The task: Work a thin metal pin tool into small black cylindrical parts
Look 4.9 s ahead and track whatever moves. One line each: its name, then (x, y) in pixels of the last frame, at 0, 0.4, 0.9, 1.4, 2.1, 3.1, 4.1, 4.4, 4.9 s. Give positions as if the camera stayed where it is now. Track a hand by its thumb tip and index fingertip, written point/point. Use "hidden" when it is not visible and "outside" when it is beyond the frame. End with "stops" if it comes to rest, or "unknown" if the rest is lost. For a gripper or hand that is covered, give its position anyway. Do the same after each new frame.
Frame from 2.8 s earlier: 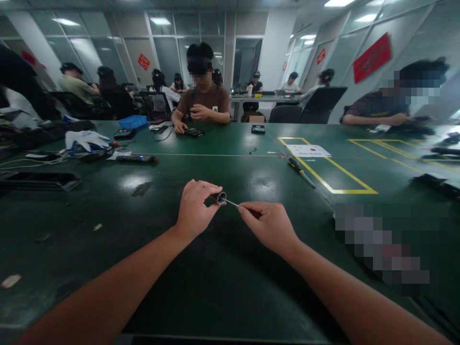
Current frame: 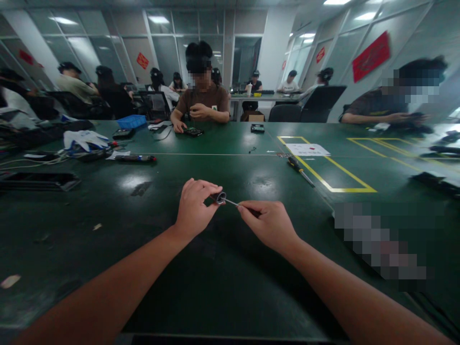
thin metal pin tool with amber handle: (241, 206) (241, 205) (241, 206) (241, 205) (242, 205) (241, 207) (248, 202) (253, 192) (245, 202)
right hand: (241, 207)/(234, 211) (242, 206)/(235, 211) (242, 208)/(234, 211) (242, 207)/(235, 212) (243, 206)/(235, 210) (241, 208)/(234, 213) (248, 202)/(243, 196) (250, 201)/(249, 192) (249, 207)/(244, 201)

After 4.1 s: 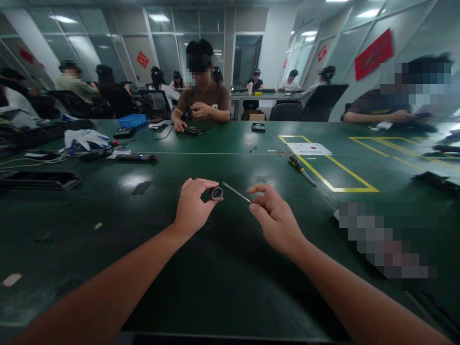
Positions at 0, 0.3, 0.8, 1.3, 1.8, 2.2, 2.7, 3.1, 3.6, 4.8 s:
thin metal pin tool with amber handle: (249, 201) (255, 192) (246, 202) (245, 204) (247, 201) (252, 199) (246, 200) (246, 201) (237, 209) (236, 212)
left hand: (221, 196)/(219, 186) (222, 197)/(221, 186) (226, 200)/(226, 188) (225, 201)/(228, 189) (226, 201)/(227, 189) (224, 200)/(227, 188) (222, 196)/(223, 185) (221, 196)/(223, 185) (218, 193)/(222, 184) (222, 197)/(223, 188)
right hand: (250, 202)/(245, 196) (252, 200)/(250, 192) (250, 206)/(245, 200) (248, 209)/(243, 204) (250, 206)/(245, 201) (253, 200)/(249, 197) (245, 206)/(246, 201) (244, 205)/(245, 201) (236, 212)/(236, 223) (234, 215)/(232, 226)

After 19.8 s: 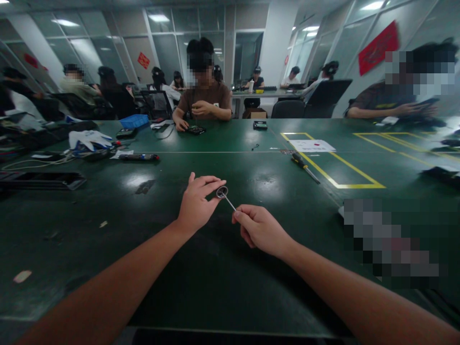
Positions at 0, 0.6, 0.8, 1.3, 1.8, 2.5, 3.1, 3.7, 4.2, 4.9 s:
thin metal pin tool with amber handle: (236, 211) (236, 211) (237, 210) (236, 210) (238, 211) (259, 189) (258, 192) (250, 198) (250, 200) (252, 195)
right hand: (233, 214)/(234, 224) (233, 213)/(234, 224) (233, 213)/(234, 223) (233, 213)/(233, 224) (237, 213)/(237, 225) (250, 197)/(251, 183) (257, 192)/(260, 189) (247, 201)/(245, 199) (246, 201)/(243, 198) (250, 198)/(247, 195)

